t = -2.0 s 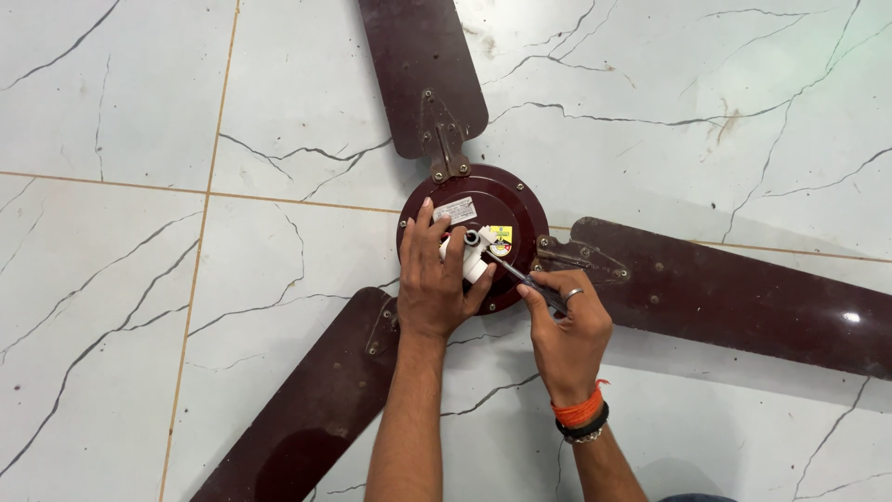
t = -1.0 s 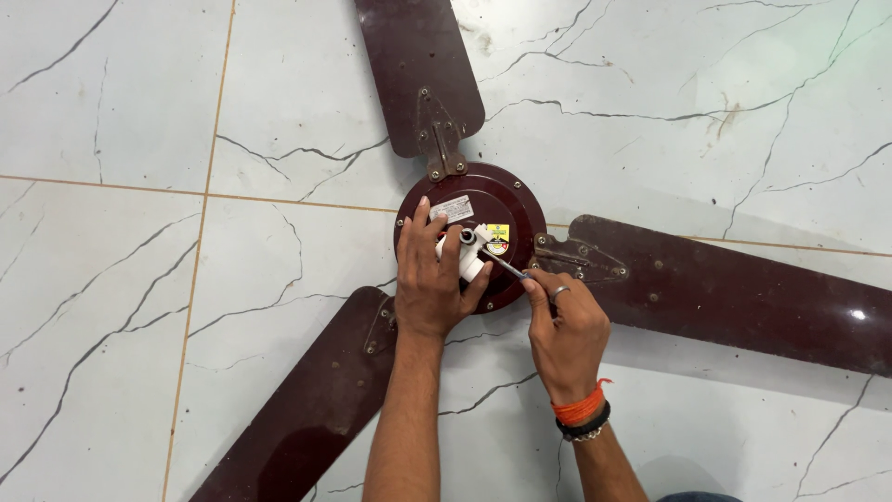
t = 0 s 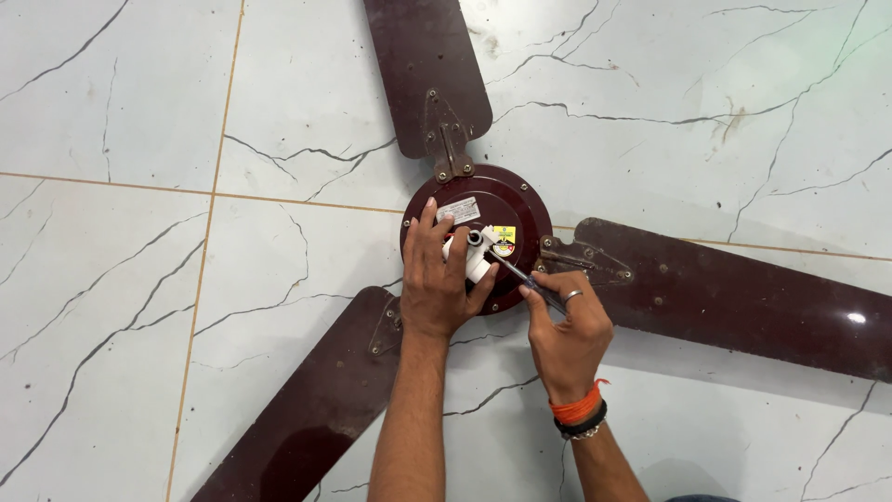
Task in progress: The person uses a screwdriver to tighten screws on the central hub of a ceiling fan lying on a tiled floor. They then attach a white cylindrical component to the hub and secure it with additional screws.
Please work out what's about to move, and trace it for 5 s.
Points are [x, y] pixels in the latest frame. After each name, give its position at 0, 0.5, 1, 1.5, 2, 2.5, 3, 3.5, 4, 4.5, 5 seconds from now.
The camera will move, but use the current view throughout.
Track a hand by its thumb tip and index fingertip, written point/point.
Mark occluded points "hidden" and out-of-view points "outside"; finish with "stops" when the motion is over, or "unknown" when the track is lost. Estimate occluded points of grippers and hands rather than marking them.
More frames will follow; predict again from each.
screwdriver with translucent handle: [532, 284] [527, 285] [533, 283] [529, 287] [530, 280] [527, 280] [515, 285] [524, 283] [512, 281] [524, 285] [511, 283]
right hand: [525, 282]/[534, 277] [526, 282]/[525, 275] [526, 285]/[536, 282] [516, 293]/[532, 273] [530, 277]/[533, 272] [526, 281]/[530, 277] [524, 283]/[502, 294] [525, 283]/[529, 278] [526, 280]/[506, 291] [518, 289]/[520, 281] [522, 286]/[501, 292]

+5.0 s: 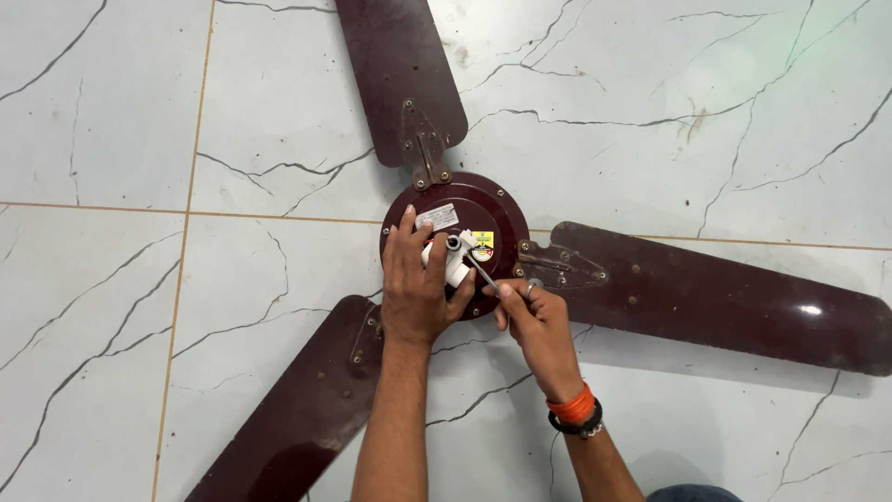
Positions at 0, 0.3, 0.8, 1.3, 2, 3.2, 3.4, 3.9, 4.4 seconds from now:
screwdriver with translucent handle: [495, 286] [557, 266] [519, 280] [518, 287] [516, 289] [527, 265] [543, 264] [570, 263] [531, 278]
left hand: [474, 267]/[444, 234] [472, 266]/[445, 234] [474, 271]/[446, 236] [468, 278]/[441, 241] [467, 309]/[425, 273] [466, 323]/[429, 285] stops
right hand: [506, 289]/[486, 295] [528, 274]/[539, 253] [519, 298]/[515, 237] [533, 303]/[514, 246] [522, 306]/[510, 251] [532, 286]/[524, 244] [546, 275]/[546, 250] [571, 265]/[593, 220] [537, 285]/[531, 241]

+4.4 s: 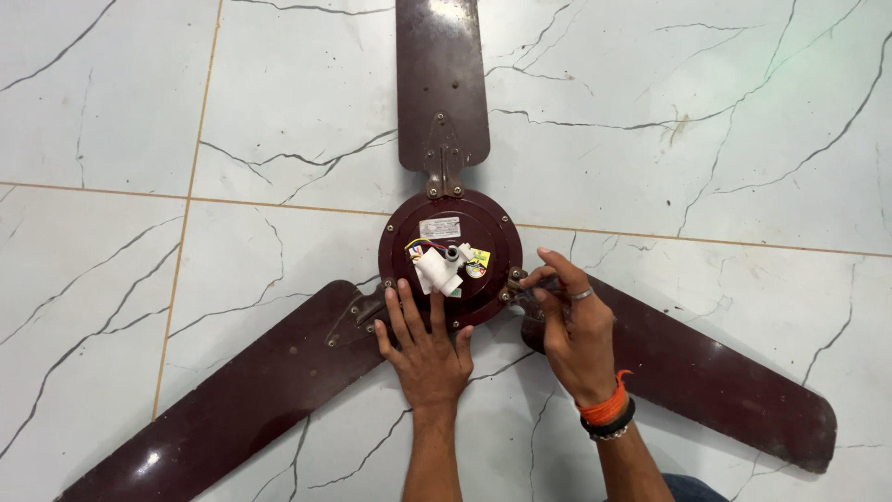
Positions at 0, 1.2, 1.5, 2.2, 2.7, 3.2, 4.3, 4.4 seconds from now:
right hand: [544, 291]/[544, 250] [526, 289]/[554, 260] [529, 294]/[548, 250] [537, 293]/[550, 250] [536, 292]/[547, 253] [521, 294]/[542, 266] [539, 292]/[549, 255] [539, 292]/[550, 255]

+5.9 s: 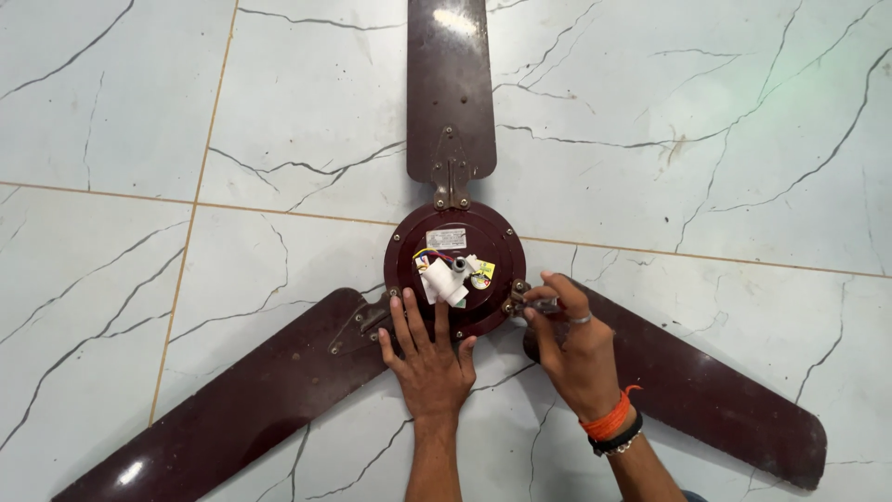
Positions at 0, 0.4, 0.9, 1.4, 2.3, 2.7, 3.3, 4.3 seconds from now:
screwdriver with translucent handle: [538, 304] [539, 305] [544, 295] [571, 291] [558, 289] stops
right hand: [531, 312]/[549, 271] [528, 311]/[570, 272] [531, 304]/[564, 262] [561, 295]/[602, 261] [556, 292]/[585, 266] stops

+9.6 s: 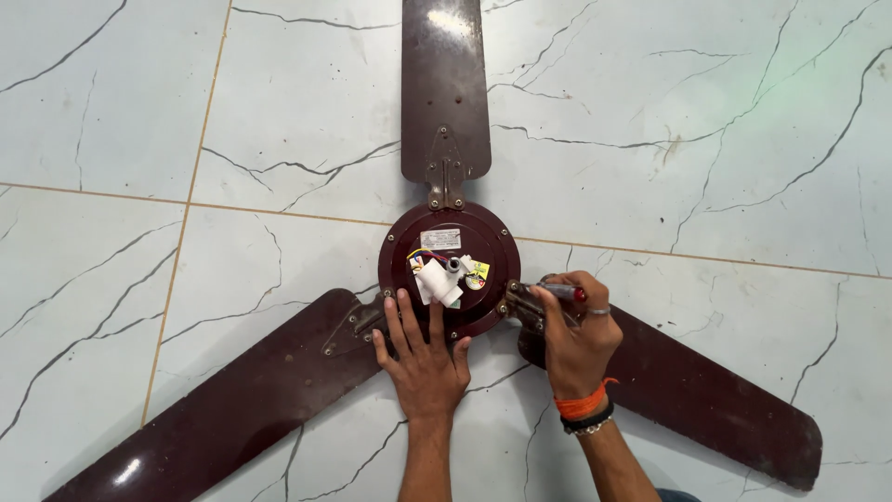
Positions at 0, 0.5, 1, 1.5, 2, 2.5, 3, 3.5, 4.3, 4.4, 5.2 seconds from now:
screwdriver with translucent handle: [552, 290] [570, 300] [556, 290] [556, 292] [544, 300] [536, 303] [559, 297] [553, 294] stops
right hand: [545, 284]/[569, 269] [557, 295]/[601, 274] [550, 291]/[578, 258] [555, 293]/[579, 258] [540, 302]/[551, 272] [525, 305]/[542, 278] [555, 295]/[584, 261] [550, 295]/[575, 262] [550, 295]/[574, 260] [549, 295]/[573, 261] [539, 294]/[559, 272]

